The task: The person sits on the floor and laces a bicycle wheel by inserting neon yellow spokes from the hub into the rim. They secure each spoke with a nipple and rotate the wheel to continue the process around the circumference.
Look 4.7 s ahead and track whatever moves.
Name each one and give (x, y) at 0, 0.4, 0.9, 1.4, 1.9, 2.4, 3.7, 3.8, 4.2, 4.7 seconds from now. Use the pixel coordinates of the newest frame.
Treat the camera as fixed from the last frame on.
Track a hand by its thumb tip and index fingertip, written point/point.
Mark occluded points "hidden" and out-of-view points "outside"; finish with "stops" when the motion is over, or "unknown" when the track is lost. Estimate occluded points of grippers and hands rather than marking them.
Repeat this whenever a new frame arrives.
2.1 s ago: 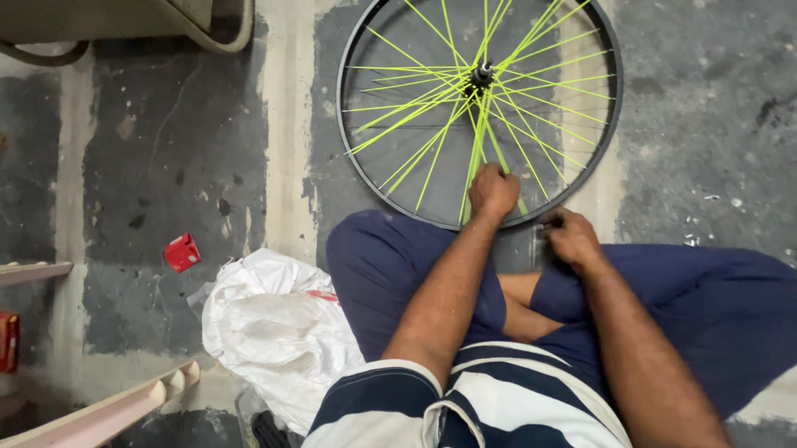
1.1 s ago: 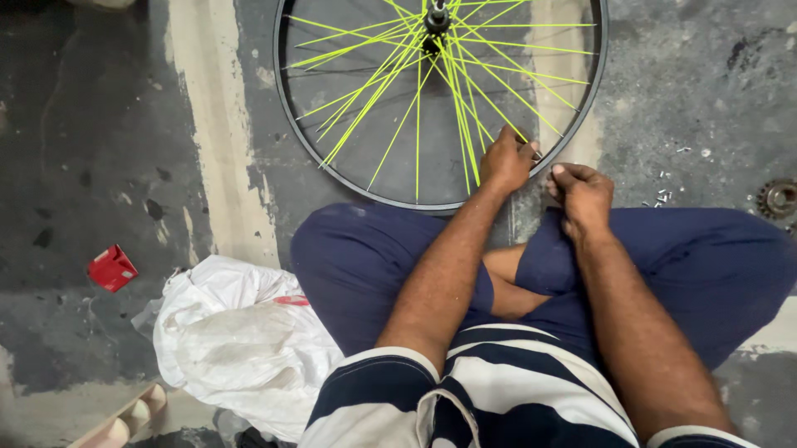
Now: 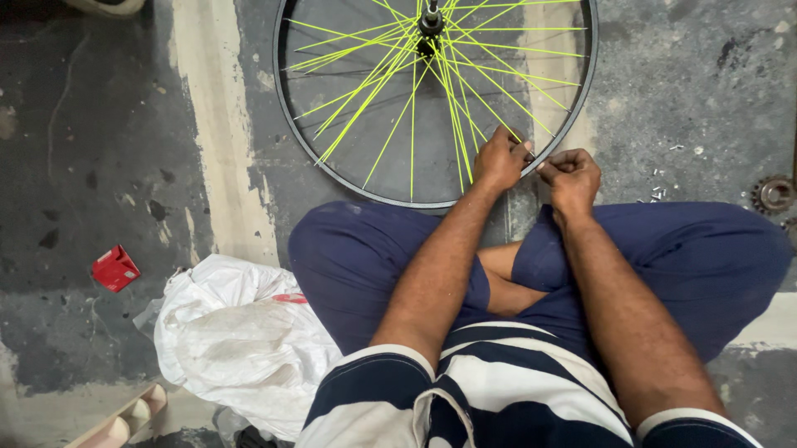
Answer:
left hand: (530, 145)/(515, 142) (522, 160)/(530, 151) (522, 158)/(536, 147) (525, 161)/(538, 146) (528, 159)/(542, 145) (529, 154)/(543, 143) (528, 150)/(543, 140) stops

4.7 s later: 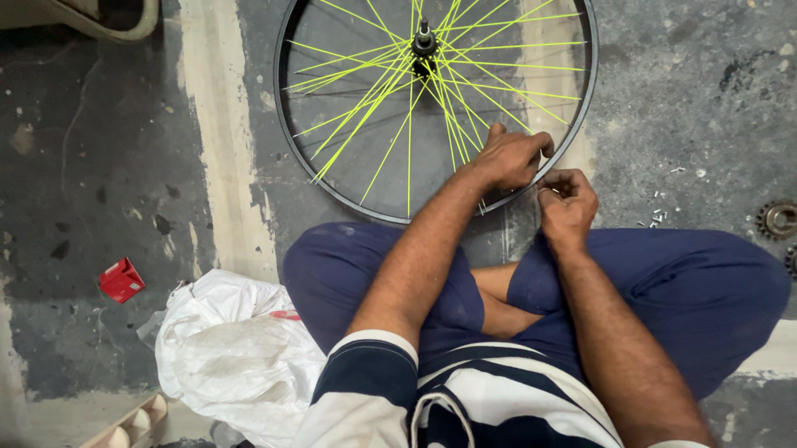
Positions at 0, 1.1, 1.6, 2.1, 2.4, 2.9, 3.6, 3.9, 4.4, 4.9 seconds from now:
left hand: (532, 162)/(546, 154) (534, 162)/(546, 150) (527, 169)/(529, 169) (515, 172)/(526, 166) (516, 173)/(523, 169) (530, 171)/(527, 170) (525, 173)/(522, 170) (526, 170)/(523, 167) (528, 170)/(522, 167) (532, 165)/(522, 168)
right hand: (544, 188)/(548, 179) (543, 189)/(548, 178) (541, 187)/(547, 177) (545, 183)/(557, 169) (533, 188)/(538, 177) (533, 181)/(540, 174) stops

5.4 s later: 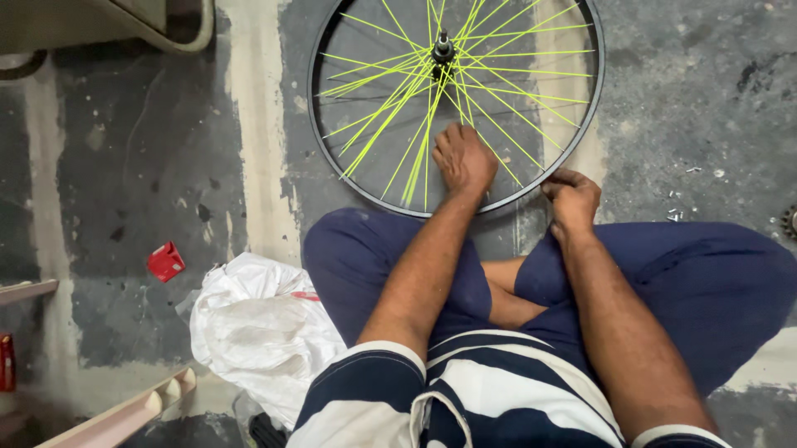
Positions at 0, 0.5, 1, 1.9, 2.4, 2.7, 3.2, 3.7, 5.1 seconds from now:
left hand: (481, 144)/(472, 131) (512, 174)/(504, 166) (528, 161)/(513, 151) (526, 163)/(514, 153) (526, 163)/(516, 154) (530, 168)/(516, 152) (529, 168)/(512, 150) (528, 168)/(511, 152) (528, 167)/(538, 157)
right hand: (548, 187)/(549, 173) (556, 183)/(555, 177) (535, 189)/(538, 186) (532, 184)/(548, 182) (531, 184)/(545, 183) (529, 183)/(535, 178) (526, 185)/(532, 178) stops

